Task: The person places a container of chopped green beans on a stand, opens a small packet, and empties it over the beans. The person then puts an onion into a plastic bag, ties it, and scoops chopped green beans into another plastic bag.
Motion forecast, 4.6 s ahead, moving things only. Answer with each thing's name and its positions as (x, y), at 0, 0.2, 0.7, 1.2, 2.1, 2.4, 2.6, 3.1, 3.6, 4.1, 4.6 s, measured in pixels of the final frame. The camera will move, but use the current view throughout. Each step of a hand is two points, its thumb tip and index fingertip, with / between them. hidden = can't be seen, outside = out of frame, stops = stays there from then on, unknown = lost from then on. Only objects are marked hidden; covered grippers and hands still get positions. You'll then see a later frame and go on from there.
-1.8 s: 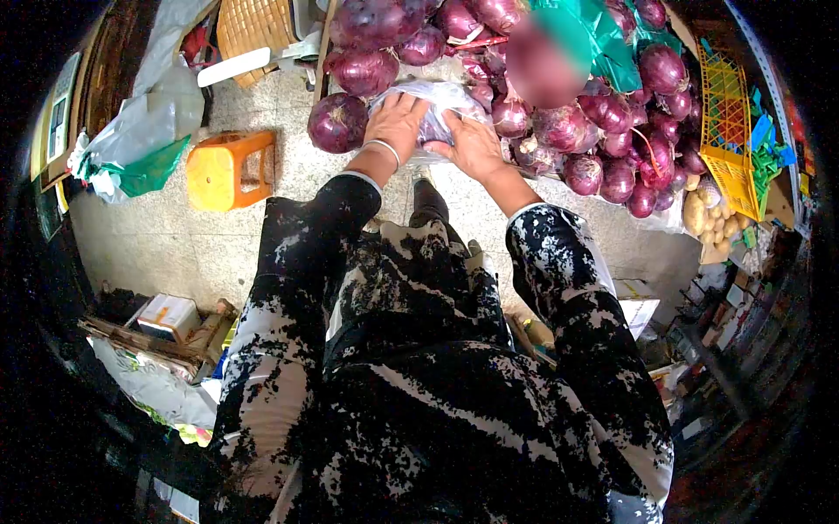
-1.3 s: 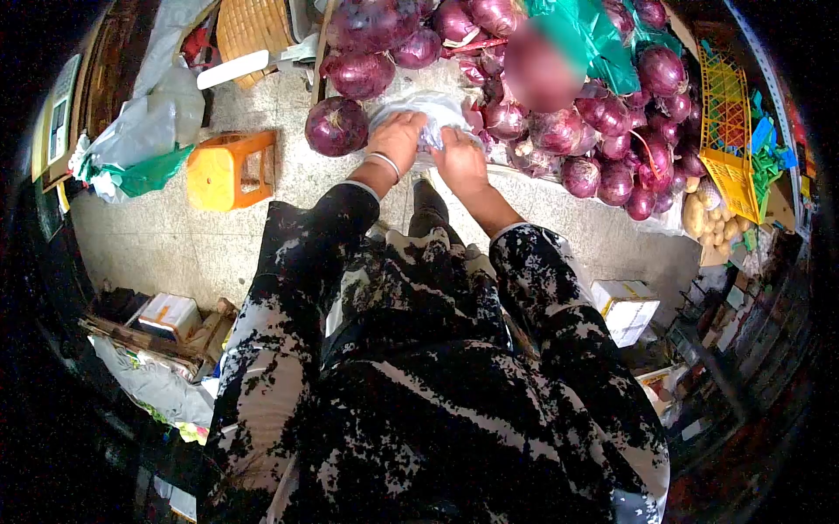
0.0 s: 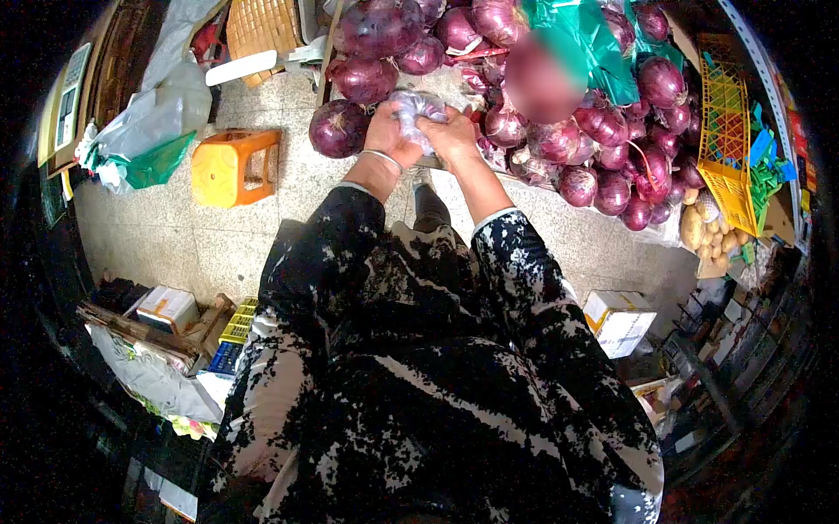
crumpled clear plastic bag: (417, 114) (431, 110) (425, 110) (440, 135) (443, 115) (431, 134) (439, 127) (463, 112) (382, 124) (397, 127) (429, 146)
left hand: (404, 96)/(424, 94) (400, 104)/(426, 103) (355, 193)/(364, 187) (341, 196)/(349, 192) (390, 130)/(409, 134) (392, 122)/(414, 122) (412, 131)/(432, 129) (390, 147)/(415, 153) (371, 199)/(387, 197) (353, 201)/(368, 198) (349, 199)/(363, 195)
right hand: (417, 115)/(430, 113) (443, 108)/(457, 96) (412, 128)/(427, 102) (429, 160)/(434, 139) (459, 113)/(430, 108) (441, 129)/(424, 127) (439, 130)/(439, 117) (456, 119)/(458, 109) (390, 132)/(386, 119) (405, 133)/(392, 123) (436, 160)/(430, 141)

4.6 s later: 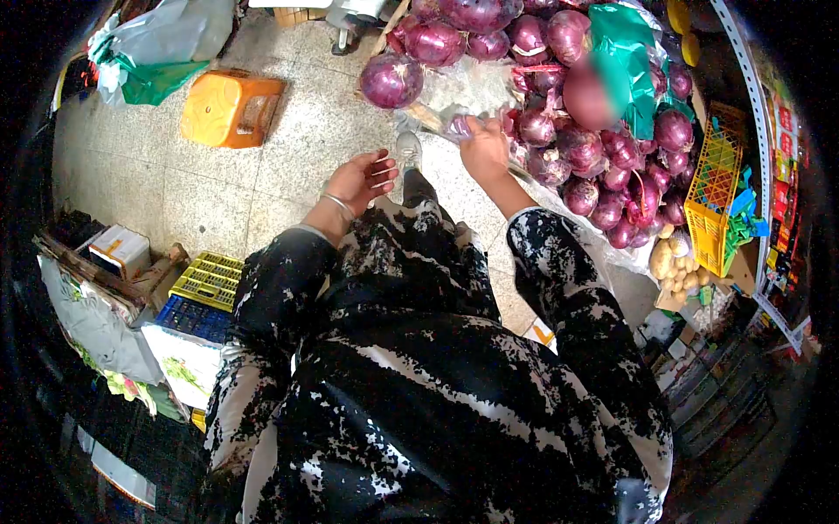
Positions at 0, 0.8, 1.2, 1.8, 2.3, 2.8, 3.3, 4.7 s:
crumpled clear plastic bag: (464, 126) (475, 105) (492, 116) (455, 139) (415, 149) (411, 153) (426, 138) (419, 138)
left hand: (376, 154)/(387, 154) (362, 166)/(372, 165) (477, 171)/(483, 163) (449, 113)/(462, 119) (407, 139)/(408, 127) (403, 142)/(400, 130) (422, 132)/(415, 117) (414, 136)/(410, 120)
right hand: (467, 140)/(467, 121) (465, 103)/(465, 98) (494, 106)/(488, 108) (439, 146)/(448, 120) (506, 135)/(505, 129) (471, 123)/(485, 127) (457, 119)/(461, 119) (433, 123)/(438, 121)

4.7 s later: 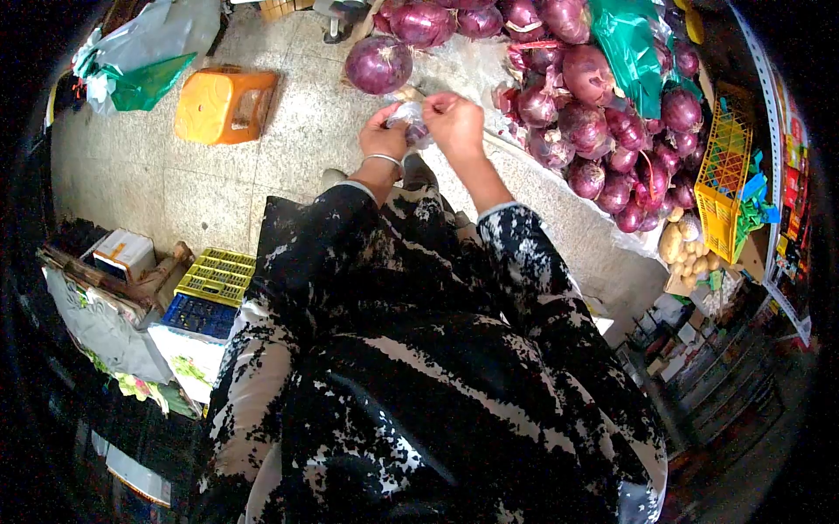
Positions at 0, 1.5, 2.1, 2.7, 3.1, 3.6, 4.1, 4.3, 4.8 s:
crumpled clear plastic bag: (412, 123) (415, 125) (414, 125) (414, 125) (413, 125) (414, 125) (415, 125) (415, 126) (380, 133)
left hand: (406, 121)/(400, 104) (404, 118)/(398, 103) (406, 119)/(399, 104) (407, 120)/(399, 103) (406, 119)/(399, 104) (407, 120)/(399, 105) (406, 118)/(397, 103) (406, 121)/(397, 105) (370, 135)/(360, 122)
right hand: (424, 106)/(430, 103) (462, 105)/(440, 84) (447, 121)/(439, 112) (455, 104)/(456, 104) (480, 116)/(487, 117) (460, 108)/(473, 111) (456, 102)/(473, 110) (444, 104)/(463, 114) (463, 109)/(486, 94)

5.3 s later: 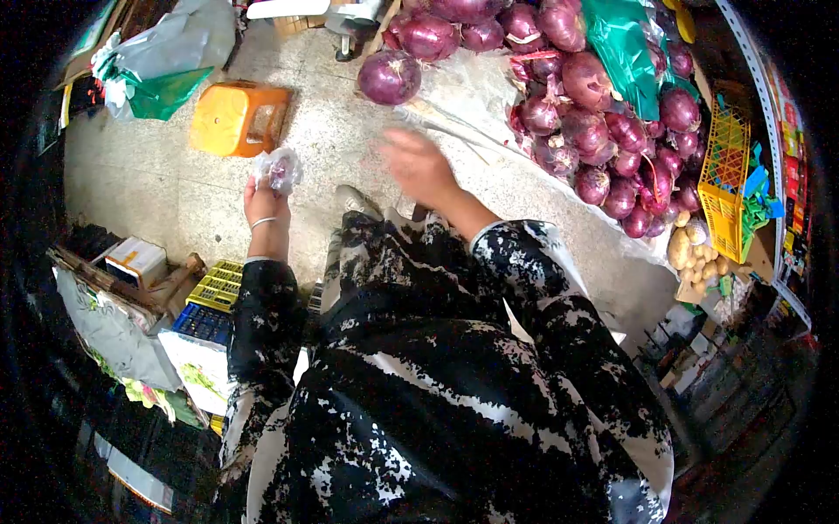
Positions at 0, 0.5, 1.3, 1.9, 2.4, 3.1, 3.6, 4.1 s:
crumpled clear plastic bag: (278, 170) (282, 172) (242, 226) (158, 295) (92, 228) (60, 187) (36, 192) hidden
left hand: (266, 172)/(260, 165) (271, 173)/(264, 166) (247, 225)/(243, 219) (152, 303)/(155, 292) (187, 331)/(197, 333) (86, 271)/(93, 271) (72, 246)/(76, 247) (63, 245)/(64, 241)
right hand: (393, 163)/(389, 140) (426, 110)/(440, 83) (241, 241)/(228, 220) (152, 296)/(153, 289) (87, 229)/(91, 220) (57, 189)/(61, 184) unknown

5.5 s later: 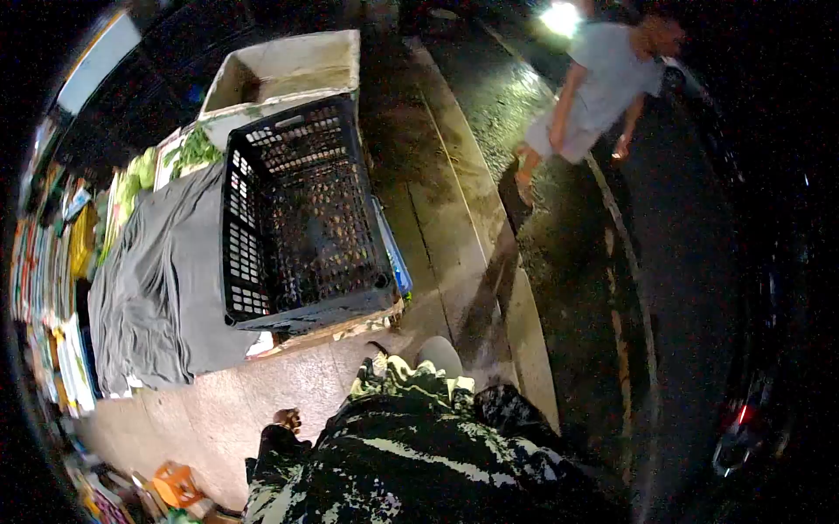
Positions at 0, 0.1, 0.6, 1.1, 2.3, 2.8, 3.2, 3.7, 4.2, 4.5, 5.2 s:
left hand: (295, 408)/(298, 412) (294, 410)/(294, 413) (362, 395)/(364, 402) (401, 467)/(412, 469) (188, 514)/(189, 497) (153, 514)/(153, 507) (144, 491)/(147, 490) (168, 502)/(171, 502) (110, 477)/(113, 478) (86, 438)/(90, 439) (73, 386)/(74, 381)
right hand: (486, 346)/(485, 345) (488, 324)/(488, 323) (457, 205)/(458, 206) (401, 283)/(404, 271) (113, 504)/(102, 498) (125, 415)/(120, 407) (138, 414)/(137, 410) (91, 447)/(85, 438) (91, 418)/(89, 407) (75, 396)/(82, 392) (72, 384)/(74, 377)

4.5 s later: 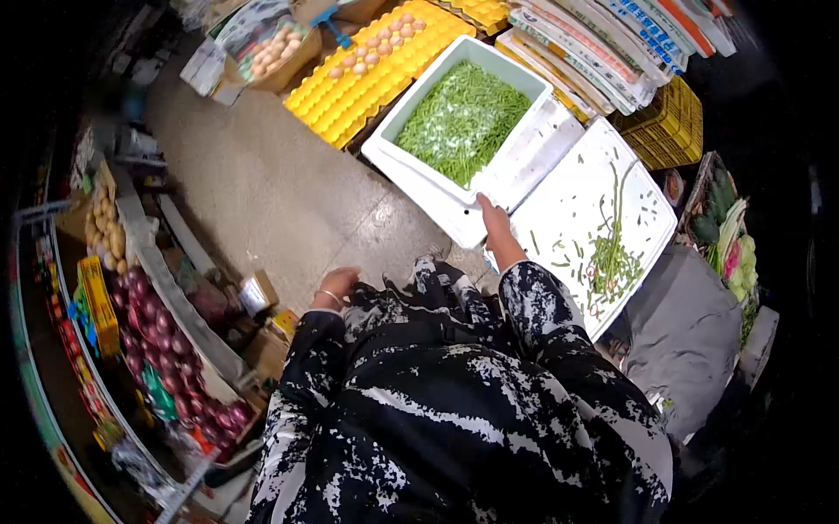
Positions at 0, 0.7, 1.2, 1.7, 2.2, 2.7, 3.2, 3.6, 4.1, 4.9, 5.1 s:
white tub of chopped green beans: (461, 118) (460, 110) (468, 91) (470, 105) (468, 89) (455, 94) (466, 92) (449, 98) (454, 138) (448, 142) (450, 130)
left hand: (351, 264)/(351, 266) (411, 109)/(401, 94) (402, 86)/(418, 62) (409, 96)/(420, 82) (406, 77)/(418, 64) (388, 92)/(402, 74) (390, 91)/(404, 63) (387, 101)/(402, 82) (395, 133)/(402, 121) (395, 130)/(394, 119) (388, 126)/(391, 104)
right hand: (480, 195)/(496, 205) (478, 146)/(507, 154) (506, 151)/(519, 150) (522, 152)/(553, 131) (516, 148)/(550, 130) (509, 147)/(539, 124) (511, 166)/(549, 144) (505, 151)/(533, 128) (502, 181)/(529, 160) (496, 184)/(515, 174) (496, 187)/(518, 179)

